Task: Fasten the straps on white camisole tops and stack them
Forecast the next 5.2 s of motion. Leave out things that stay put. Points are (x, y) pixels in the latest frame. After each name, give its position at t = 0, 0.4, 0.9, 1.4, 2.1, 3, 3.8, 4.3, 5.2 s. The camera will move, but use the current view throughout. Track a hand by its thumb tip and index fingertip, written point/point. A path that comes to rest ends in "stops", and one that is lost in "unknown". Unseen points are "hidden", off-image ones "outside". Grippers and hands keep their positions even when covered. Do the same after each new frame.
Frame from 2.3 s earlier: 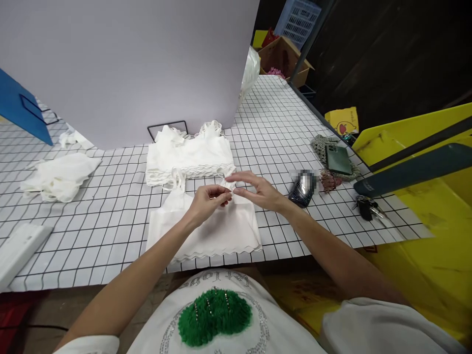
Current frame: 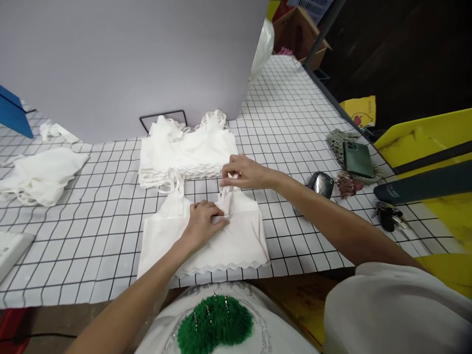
small stack of white camisoles: (204, 237) (204, 234) (205, 235) (205, 232) (205, 231) (203, 231) (192, 182) (184, 108) (189, 150)
left hand: (227, 220)/(224, 220) (224, 218)/(223, 213) (195, 248)/(195, 222) (163, 239)/(150, 242) (162, 231)/(153, 236) (159, 234)/(152, 246) (124, 173)/(128, 179) (134, 102)/(134, 110) (153, 147)/(154, 145)
right hand: (219, 186)/(229, 185) (229, 161)/(233, 166) (257, 241)/(257, 217) (241, 233)/(251, 232) (235, 225)/(250, 221) (244, 242)/(253, 230) (257, 164)/(250, 162) (228, 107)/(228, 106) (217, 144)/(220, 138)

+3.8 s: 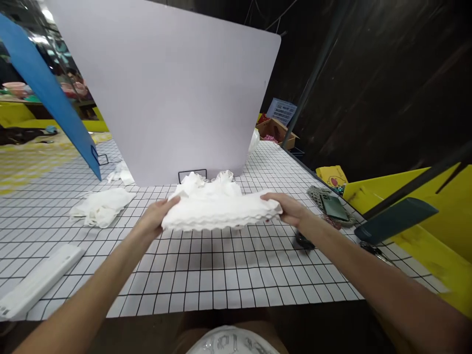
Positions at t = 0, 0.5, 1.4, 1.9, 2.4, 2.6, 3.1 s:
small stack of white camisoles: (219, 208) (212, 168) (210, 193) (206, 192) (211, 193) stops
left hand: (181, 200)/(182, 204) (186, 164)/(183, 167) (187, 189)/(187, 188) (190, 167)/(189, 167) (199, 191)/(194, 178) (202, 198)/(195, 184) (121, 202)/(104, 197)
right hand: (259, 199)/(254, 199) (238, 169)/(238, 168) (230, 190)/(231, 186) (222, 206)/(220, 194) (228, 187)/(227, 178) (225, 203)/(223, 189) (228, 220)/(222, 207)

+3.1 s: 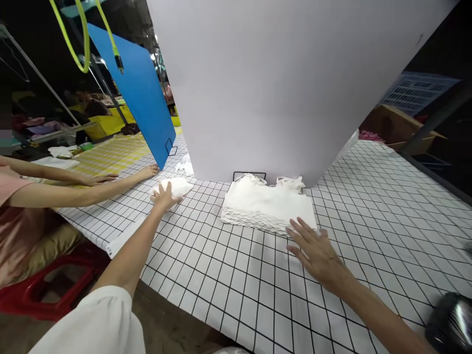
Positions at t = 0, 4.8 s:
loose bunch of white camisoles: (173, 189) (400, 254)
right hand: (288, 248)/(282, 228) (352, 263)/(350, 259)

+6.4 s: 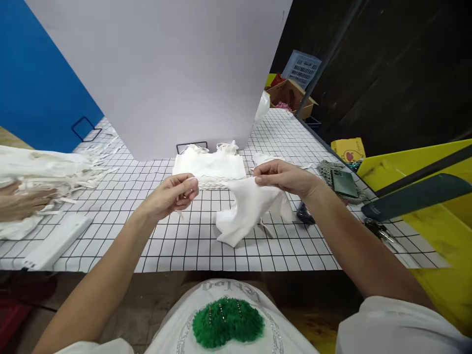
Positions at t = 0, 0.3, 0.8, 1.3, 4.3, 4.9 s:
white camisole with scalloped hem: (247, 207) (235, 197) (221, 212) (210, 220) (224, 225) (217, 225)
left hand: (200, 179)/(191, 191) (218, 197)/(219, 188) (196, 202)/(196, 198) (191, 232)/(189, 221) (202, 239)/(199, 238) (206, 205)/(203, 208)
right hand: (253, 180)/(257, 185) (236, 165)/(237, 170) (239, 179)/(241, 181) (230, 232)/(230, 226) (237, 203)/(240, 214) (227, 194)/(228, 194)

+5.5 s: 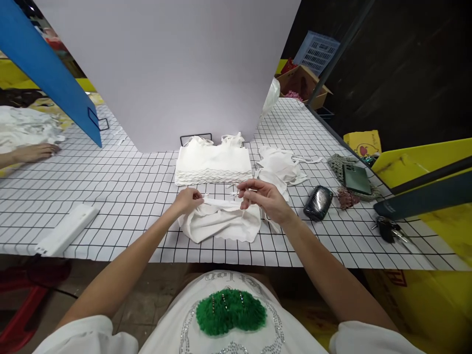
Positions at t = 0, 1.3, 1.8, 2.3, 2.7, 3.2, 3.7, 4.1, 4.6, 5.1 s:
white camisole with scalloped hem: (220, 219) (219, 221) (215, 216) (206, 200) (207, 198) (206, 181) (220, 193) (221, 183) (203, 151) (281, 154)
left hand: (204, 202)/(202, 202) (194, 204)/(191, 201) (200, 188)/(197, 198) (199, 164)/(192, 165) (206, 164)/(197, 164) (178, 152)/(170, 147) (205, 172)/(208, 175) (203, 156)/(197, 166) outside/(41, 106) (175, 117)/(172, 93)
right hand: (243, 194)/(238, 188) (214, 209)/(208, 215) (206, 219)/(205, 225) (211, 174)/(206, 183) (208, 174)/(210, 176) (223, 165)/(222, 170) (232, 183)/(234, 181) (249, 160)/(261, 166) (399, 87)/(367, 105) (274, 97)/(278, 101)

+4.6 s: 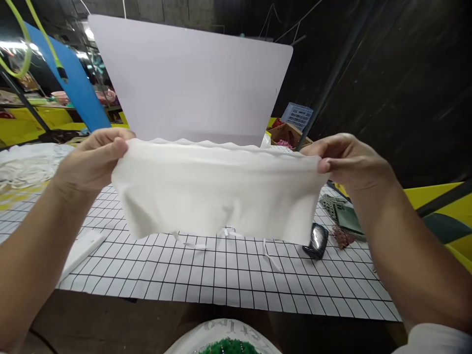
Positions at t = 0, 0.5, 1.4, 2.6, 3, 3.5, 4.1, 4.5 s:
white camisole with scalloped hem: (221, 190) (271, 193) (249, 201) (220, 261) (220, 262) (215, 262) (215, 266) (215, 271)
left hand: (131, 139)/(127, 158) (201, 167)/(201, 152) (200, 206)/(200, 207) (170, 282)/(184, 275) (179, 267)/(177, 265) (170, 255)/(166, 260) (186, 219)/(185, 221) (193, 220)/(191, 224)
right hand: (316, 167)/(314, 169) (263, 158)/(266, 159) (290, 159)/(289, 154) (260, 290)/(255, 282) (263, 280)/(259, 280) (261, 268)/(257, 271) (228, 231)/(223, 229) (196, 216)/(197, 218)

